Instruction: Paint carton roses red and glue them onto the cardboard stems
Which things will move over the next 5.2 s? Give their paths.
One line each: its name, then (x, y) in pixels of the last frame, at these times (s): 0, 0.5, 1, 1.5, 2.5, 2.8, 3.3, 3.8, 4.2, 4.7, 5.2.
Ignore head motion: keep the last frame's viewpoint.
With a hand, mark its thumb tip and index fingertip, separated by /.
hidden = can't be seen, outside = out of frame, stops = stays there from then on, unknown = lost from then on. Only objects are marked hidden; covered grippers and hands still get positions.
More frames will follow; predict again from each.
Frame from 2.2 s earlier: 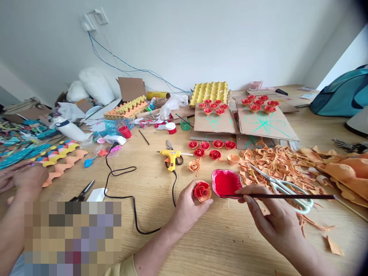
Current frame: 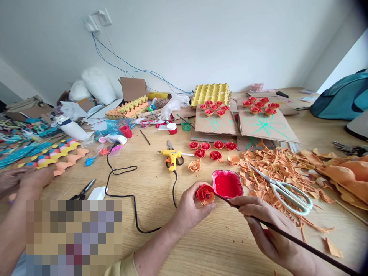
red-painted carton rose: (205, 195) (206, 196) (203, 191) (204, 190) (208, 196) (206, 195) (205, 193) (207, 195) (203, 191) stops
long dark paintbrush: (280, 231) (272, 231) (280, 214) (274, 201) (262, 235) (264, 234) (265, 233) (267, 234) (280, 233) (274, 210) (289, 213)
left hand: (215, 205)/(211, 192) (214, 206)/(213, 192) (214, 202)/(210, 188) (214, 200)/(209, 185) (211, 205)/(214, 189) (210, 204)/(212, 189) (210, 204)/(210, 188) (211, 205)/(212, 189) (212, 202)/(207, 187) (209, 198)/(205, 183) (210, 199)/(206, 183)
right hand: (248, 218)/(239, 215) (250, 219)/(239, 216) (244, 206)/(238, 202) (245, 200)/(240, 198) (247, 221)/(234, 220) (249, 223)/(237, 222) (250, 221)/(237, 220) (248, 220)/(235, 218) (249, 213)/(239, 211) (243, 204)/(237, 200) (248, 204)/(243, 202)

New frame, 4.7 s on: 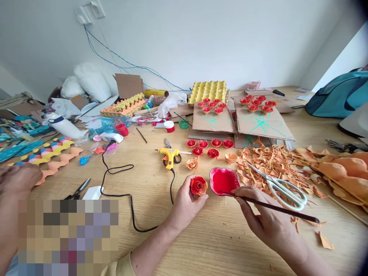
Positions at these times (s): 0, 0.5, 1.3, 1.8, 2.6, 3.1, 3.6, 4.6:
red-painted carton rose: (199, 186) (200, 186) (204, 192) stops
long dark paintbrush: (270, 206) (285, 209) (255, 233) (255, 232) (260, 232) (260, 230) (267, 227) (261, 232)
left hand: (206, 196)/(202, 181) (208, 197)/(203, 181) (211, 203)/(211, 186) (211, 201)/(209, 185) stops
right hand: (240, 201)/(234, 198) (245, 201)/(240, 199) (243, 219)/(231, 218) (243, 222)/(232, 221) (245, 219)/(234, 217) (246, 219)/(235, 215) (249, 215)/(238, 211) (246, 218)/(233, 217)

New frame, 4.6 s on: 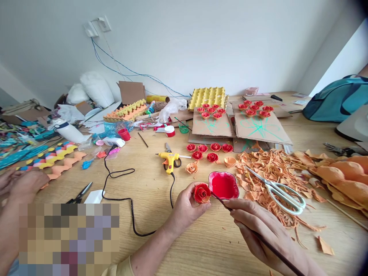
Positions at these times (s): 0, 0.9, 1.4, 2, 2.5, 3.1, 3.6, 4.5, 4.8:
long dark paintbrush: (257, 235) (274, 234) (260, 233) (251, 235) (274, 213) (286, 211) (264, 235) (257, 239) (265, 236)
right hand: (243, 220)/(231, 220) (244, 221)/(234, 214) (244, 222)/(231, 218) (243, 230)/(231, 226) (240, 207)/(234, 203) (245, 204)/(237, 199) (242, 224)/(232, 221) (238, 226)/(228, 225) (242, 226)/(231, 223)

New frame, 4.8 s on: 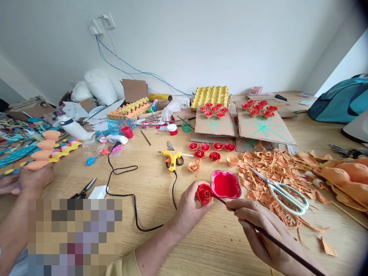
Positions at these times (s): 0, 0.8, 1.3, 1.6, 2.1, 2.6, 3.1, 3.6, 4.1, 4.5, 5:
long dark paintbrush: (267, 235) (268, 238) (270, 238) (266, 240) (282, 232) (266, 199) (286, 212) (273, 236) (276, 240) (277, 242) (286, 200)
right hand: (245, 224)/(233, 221) (244, 226)/(233, 223) (241, 225)/(231, 221) (239, 225)/(229, 223) (247, 213)/(238, 209) (242, 200)/(235, 197) (250, 206)/(242, 203) (241, 224)/(230, 221) (237, 228)/(227, 224) (238, 230)/(228, 226) (250, 197)/(241, 193)

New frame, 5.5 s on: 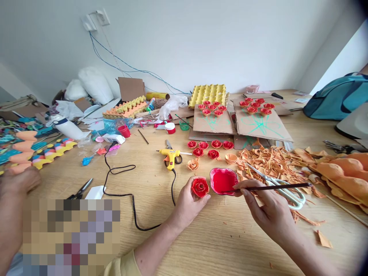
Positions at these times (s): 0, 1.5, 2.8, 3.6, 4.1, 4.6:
red-painted carton rose: (200, 187) (201, 189) (200, 187) (200, 187) (196, 184) (189, 176)
long dark paintbrush: (266, 188) (282, 216) (281, 217) (282, 217) (298, 211) (326, 185)
left hand: (209, 197)/(205, 182) (215, 198)/(209, 184) (213, 194)/(205, 187) (213, 195)/(204, 185) (207, 192)/(201, 181) (198, 184)/(193, 172)
right hand: (244, 191)/(237, 190) (250, 206)/(241, 203) (246, 209)/(238, 204) (246, 209)/(238, 206) (255, 199)/(249, 198) (282, 177)/(275, 174)

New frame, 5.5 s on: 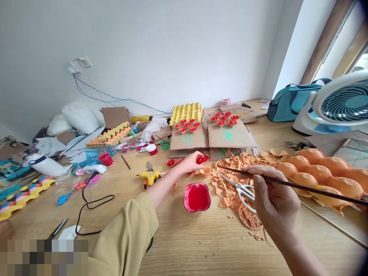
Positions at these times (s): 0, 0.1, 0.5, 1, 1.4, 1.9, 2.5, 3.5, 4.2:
red-painted carton rose: (200, 159) (203, 160) (206, 163) (210, 164) (205, 160) (206, 168) stops
long dark paintbrush: (292, 185) (292, 185) (293, 186) (297, 185) (295, 186) (296, 188) (299, 190) (295, 189) (295, 188)
left hand: (203, 168)/(203, 158) (204, 169)/(206, 160) (205, 171)/(210, 162) (208, 174)/(213, 165) (204, 169)/(207, 160) (205, 174)/(208, 164) (202, 172)/(207, 165) (207, 164)/(206, 164) (209, 169)/(206, 171)

